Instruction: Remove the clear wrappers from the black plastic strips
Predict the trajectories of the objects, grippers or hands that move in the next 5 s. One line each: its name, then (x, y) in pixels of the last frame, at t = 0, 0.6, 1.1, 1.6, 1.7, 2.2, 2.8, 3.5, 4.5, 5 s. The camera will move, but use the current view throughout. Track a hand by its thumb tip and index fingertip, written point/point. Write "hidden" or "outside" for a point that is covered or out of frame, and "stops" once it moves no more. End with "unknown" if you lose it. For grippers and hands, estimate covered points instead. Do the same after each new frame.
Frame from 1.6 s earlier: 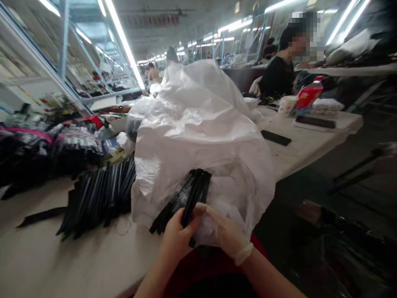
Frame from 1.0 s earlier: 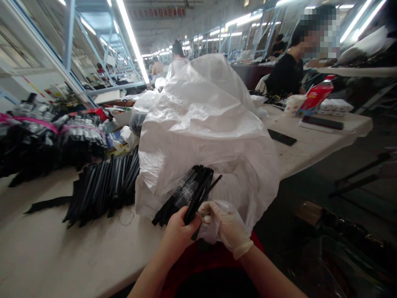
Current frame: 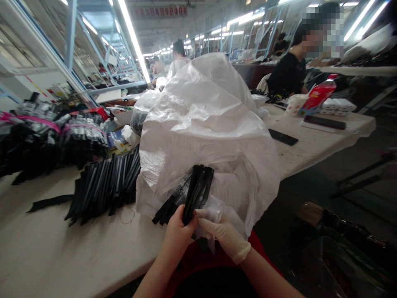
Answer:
bunch of black plastic strips: (194, 197) (177, 213) (193, 211) (182, 214) (183, 215) (188, 203) (191, 200) (184, 203) hidden hidden
clear plastic wrapper: (210, 217) (208, 213) (202, 214) (195, 215) (195, 214) hidden hidden hidden hidden hidden
left hand: (197, 216)/(195, 215) (182, 231)/(182, 231) (189, 226)/(188, 225) (183, 230)/(181, 236) (183, 228)/(181, 235) (181, 216)/(182, 221) (189, 213)/(189, 212) (189, 218)/(193, 228) (192, 227)/(191, 234) (187, 224)/(185, 233)
right hand: (199, 216)/(194, 215) (217, 192)/(215, 203) unknown

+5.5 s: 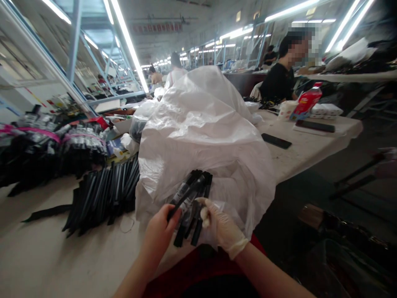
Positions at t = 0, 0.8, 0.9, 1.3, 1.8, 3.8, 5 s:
black plastic strip: (185, 197) (192, 213) (204, 211) (215, 208) (203, 201) (189, 202) hidden
clear plastic wrapper: hidden (216, 220) (215, 221) (218, 212) (207, 224) (191, 201) hidden
left hand: (181, 210)/(181, 214) (204, 229)/(203, 229) (204, 228)/(204, 225) (208, 225)/(210, 226) (198, 214)/(199, 222) (177, 216)/(179, 224) (191, 222)/(186, 226)

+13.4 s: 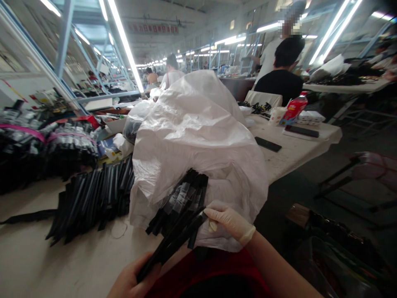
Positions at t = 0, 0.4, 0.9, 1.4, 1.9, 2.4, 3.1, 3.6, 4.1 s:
bunch of black plastic strips: (172, 240) (170, 228) (174, 218) (167, 191) (159, 198) (198, 198) (186, 199) (178, 187) (195, 190)
clear plastic wrapper: hidden hidden hidden hidden hidden (202, 234) (200, 226) (195, 232) (203, 242)
left hand: (162, 263)/(168, 256) (172, 246)/(173, 245) (176, 237)/(175, 241) (160, 204)/(163, 202) (164, 219)/(164, 217) (204, 213)/(201, 215) (198, 213)/(193, 216) (193, 208)/(188, 215) (197, 214)/(195, 218)
right hand: (202, 211)/(205, 221) (194, 219)/(186, 234) unknown

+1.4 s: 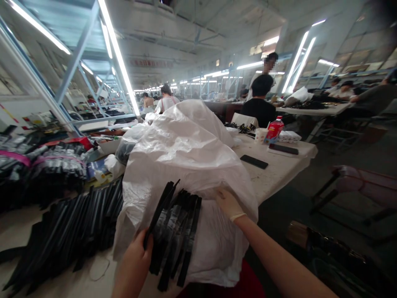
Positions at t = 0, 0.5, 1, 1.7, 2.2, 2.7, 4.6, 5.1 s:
bunch of black plastic strips: (158, 215) (149, 225) (190, 222) (178, 224) (170, 211) (186, 214) (171, 248) (153, 225)
clear plastic wrapper: hidden hidden (194, 265) (192, 256) (186, 263) (195, 275) (181, 267) hidden
left hand: (150, 231)/(154, 229) (154, 249)/(154, 246) (197, 239)/(194, 242) (189, 240)/(185, 243) (184, 235)/(180, 243) (189, 241)/(187, 246) (177, 277)/(177, 274) (159, 247)/(156, 249)
right hand: (216, 194)/(214, 191) (215, 212)/(214, 218) (197, 250)/(199, 261) (199, 275)/(202, 285) (206, 265)/(199, 276) outside/(189, 297) (190, 244)/(175, 249) (200, 221)/(188, 220)

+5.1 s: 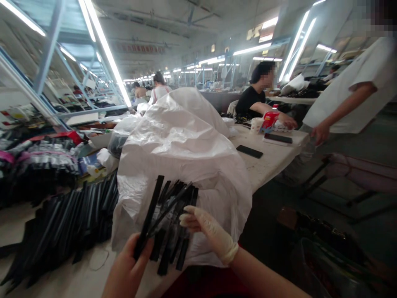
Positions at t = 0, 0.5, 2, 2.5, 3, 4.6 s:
bunch of black plastic strips: (150, 217) (160, 207) (193, 209) (186, 212) (163, 201) (194, 193)
clear plastic wrapper: hidden hidden (211, 238) (207, 249) (195, 233) (218, 227)
left hand: (157, 237)/(154, 239) (155, 222)/(153, 218) (205, 230)/(202, 226) (196, 230)/(193, 233) (182, 217)/(176, 219) (210, 206)/(203, 206)

